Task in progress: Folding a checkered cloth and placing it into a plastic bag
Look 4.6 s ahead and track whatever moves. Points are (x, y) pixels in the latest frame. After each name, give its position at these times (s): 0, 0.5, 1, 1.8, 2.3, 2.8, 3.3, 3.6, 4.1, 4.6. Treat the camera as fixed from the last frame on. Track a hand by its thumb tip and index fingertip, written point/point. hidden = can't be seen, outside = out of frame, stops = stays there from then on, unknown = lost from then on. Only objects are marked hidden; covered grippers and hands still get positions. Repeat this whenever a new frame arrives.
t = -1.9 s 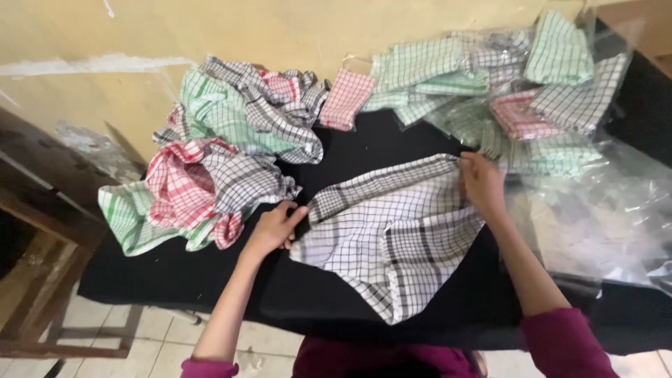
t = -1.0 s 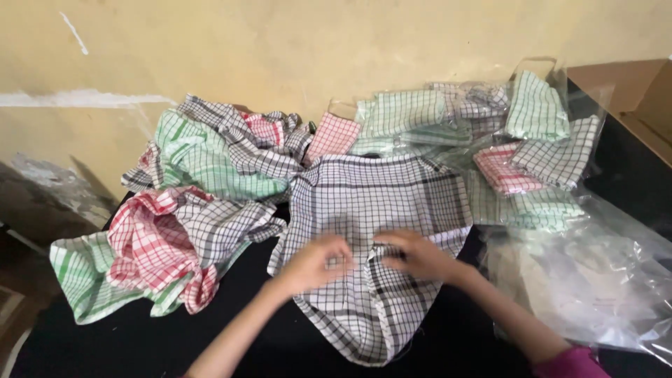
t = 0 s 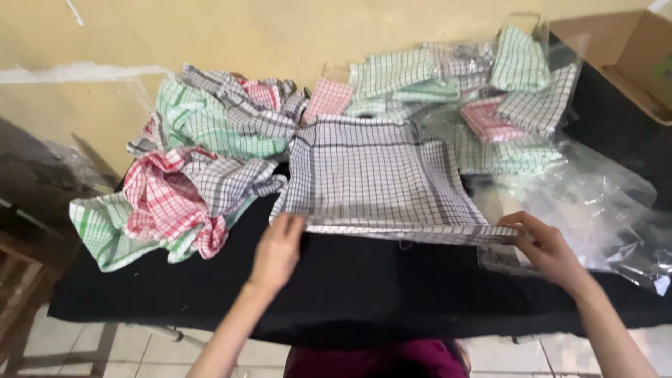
black-and-white checkered cloth: (376, 189) (374, 201) (381, 223) (377, 210) (372, 208) (374, 209) (371, 210) (375, 221) (374, 196) (374, 200)
left hand: (289, 241)/(301, 223) (264, 248)/(267, 246) (273, 248)/(271, 248) (271, 214)/(261, 204) (273, 264)/(272, 233) (269, 243)/(270, 227) (295, 182)/(290, 165) (298, 174)/(295, 166) (278, 143)/(273, 140) (291, 185)/(291, 170)
right hand: (511, 237)/(501, 228) (495, 242)/(488, 245) (501, 231)/(500, 235) (474, 204)/(481, 188) (489, 244)/(487, 232) (488, 229)/(484, 221) (432, 181)/(432, 162) (439, 163)/(441, 153) (456, 131)/(461, 127) (444, 170)/(444, 159)

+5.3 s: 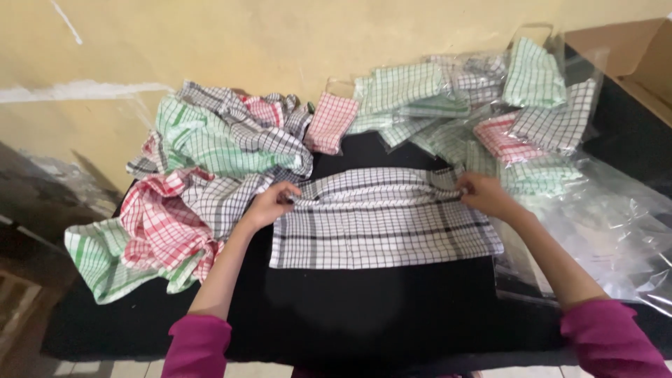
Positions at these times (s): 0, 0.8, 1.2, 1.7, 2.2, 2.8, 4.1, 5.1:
black-and-white checkered cloth: (381, 220) (382, 217) (384, 226) (383, 226) (383, 227) (386, 229) (349, 229) (355, 230)
left hand: (295, 207)/(300, 192) (285, 184)/(279, 178) (286, 238)/(279, 227) (286, 259)/(282, 247) (287, 264)/(281, 254) (351, 232)/(349, 210) (305, 233)/(294, 213) (306, 233)/(293, 214)
right hand: (460, 200)/(457, 186) (475, 169)/(474, 161) (490, 203)/(491, 202) (485, 236)/(484, 226) (490, 243)/(488, 233) (430, 217)/(429, 194) (382, 223)/(383, 206) (423, 216)/(437, 186)

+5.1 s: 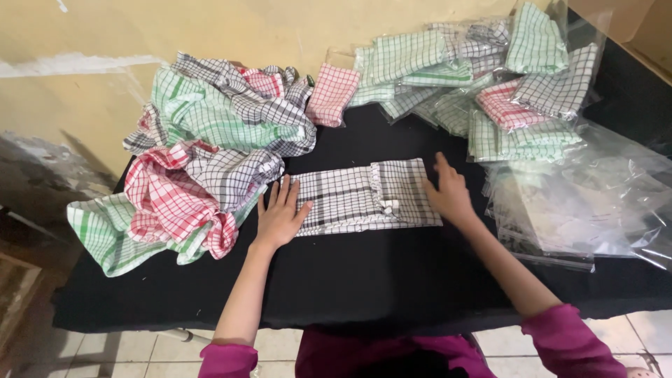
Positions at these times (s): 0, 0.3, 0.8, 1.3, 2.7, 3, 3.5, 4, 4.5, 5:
black-and-white checkered cloth: (359, 198) (357, 197) (360, 195) (360, 196) (360, 197) (357, 195) (345, 196) (335, 197) (330, 199) (324, 196)
left hand: (311, 202)/(297, 184) (312, 201)/(298, 184) (372, 196)/(361, 195) (392, 194)/(385, 190) (402, 214)/(393, 184) (404, 168)/(398, 169) (362, 166)/(361, 157) (332, 181)/(323, 162) (381, 188)/(367, 183) (349, 174)/(342, 177)
right hand: (426, 183)/(438, 153) (412, 197)/(431, 169) (419, 188)/(431, 190) (432, 185)/(437, 185) (422, 211)/(431, 191) (408, 208)/(415, 184) (389, 223)/(389, 190) (381, 233)/(368, 212) (412, 196)/(402, 187) (412, 199)/(405, 191)

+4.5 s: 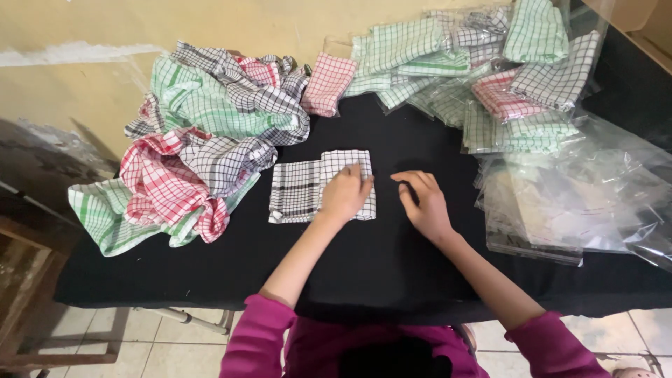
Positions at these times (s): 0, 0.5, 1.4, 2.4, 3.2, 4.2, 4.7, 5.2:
black-and-white checkered cloth: (322, 189) (316, 187) (288, 190) (304, 179) stops
clear plastic bag: hidden hidden hidden hidden hidden (523, 182) (425, 158) (402, 172)
left hand: (373, 180)/(359, 174) (342, 164)/(336, 168) (284, 181)/(274, 183) (301, 163)/(289, 148) (447, 198)/(451, 187) (484, 181)/(483, 179) (390, 170)/(406, 169) (395, 192)/(402, 187)
right hand: (402, 187)/(392, 179) (402, 191)/(396, 183) (504, 181)/(509, 163) (528, 201)/(526, 196) (571, 178)/(573, 179) (574, 182)/(568, 176) (431, 197)/(438, 177) (404, 202)/(408, 189)

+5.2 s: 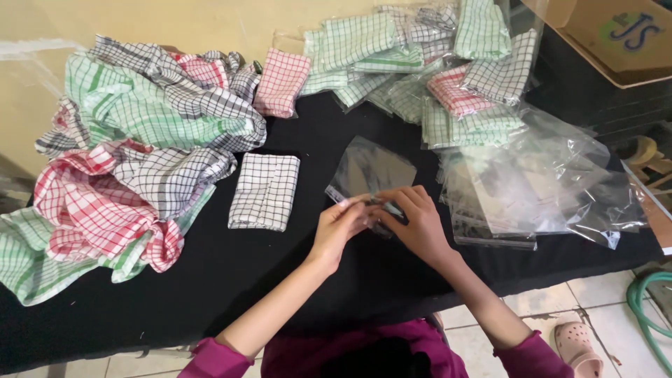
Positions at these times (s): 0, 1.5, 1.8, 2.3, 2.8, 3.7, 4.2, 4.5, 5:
black-and-white checkered cloth: (264, 191) (264, 191) (264, 191) (265, 186) (383, 184) (371, 178) (352, 189) (350, 185) (355, 177)
clear plastic bag: (371, 182) (292, 222) (231, 205) (187, 160) (275, 143) (279, 149) (295, 150) (304, 144) (308, 153)
left hand: (366, 203)/(371, 196) (266, 215)/(276, 191) (204, 212)/(187, 178) (180, 171)/(142, 139) (254, 148)/(226, 124) (276, 155)/(252, 136) (295, 159)/(272, 134) (314, 168)/(291, 131) (334, 183)/(301, 137)
right hand: (375, 213)/(379, 199) (315, 236)/(306, 238) (307, 194)/(307, 174) (282, 184)/(285, 158) (384, 182)/(394, 153) (378, 188)/(362, 166) (361, 201)/(342, 186) (360, 199)/(344, 180) (359, 191)/(354, 167)

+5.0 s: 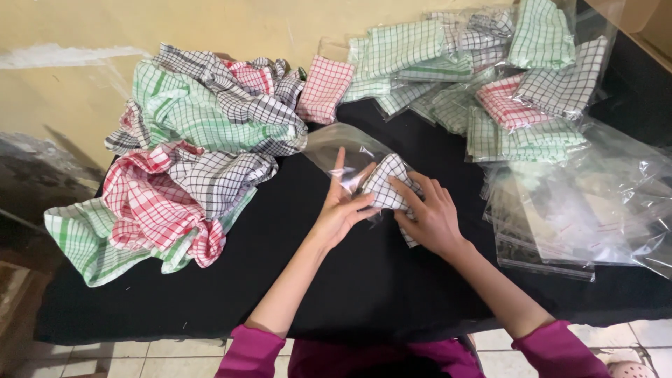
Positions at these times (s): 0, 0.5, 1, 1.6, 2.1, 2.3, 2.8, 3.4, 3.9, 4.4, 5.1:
black-and-white checkered cloth: (395, 193) (383, 198) (369, 179) (371, 178) (373, 178) (374, 177) (374, 176) (369, 180) (374, 175) (358, 170) (347, 174)
clear plastic bag: (349, 166) (339, 172) (329, 162) (348, 165) (350, 171) (352, 170) (361, 171) (366, 178) (378, 184) (367, 178) (350, 187)
left hand: (372, 198)/(342, 150) (372, 195)/(361, 162) (354, 185)/(326, 147) (385, 216)/(373, 187) (348, 175)/(359, 171) (353, 176)/(356, 174) (366, 186)/(366, 177) (373, 191)/(371, 179) (378, 191)/(370, 179) (362, 188)/(352, 181) (347, 179)/(319, 152)
right hand: (397, 207)/(394, 183) (401, 198)/(398, 179) (392, 199)/(393, 191) (395, 202)/(396, 189) (397, 200)/(398, 182) (398, 198)/(400, 180) (396, 200)/(398, 183) (391, 200)/(394, 204) (388, 195)/(392, 200) (400, 194)/(394, 191) (397, 199)/(400, 181)

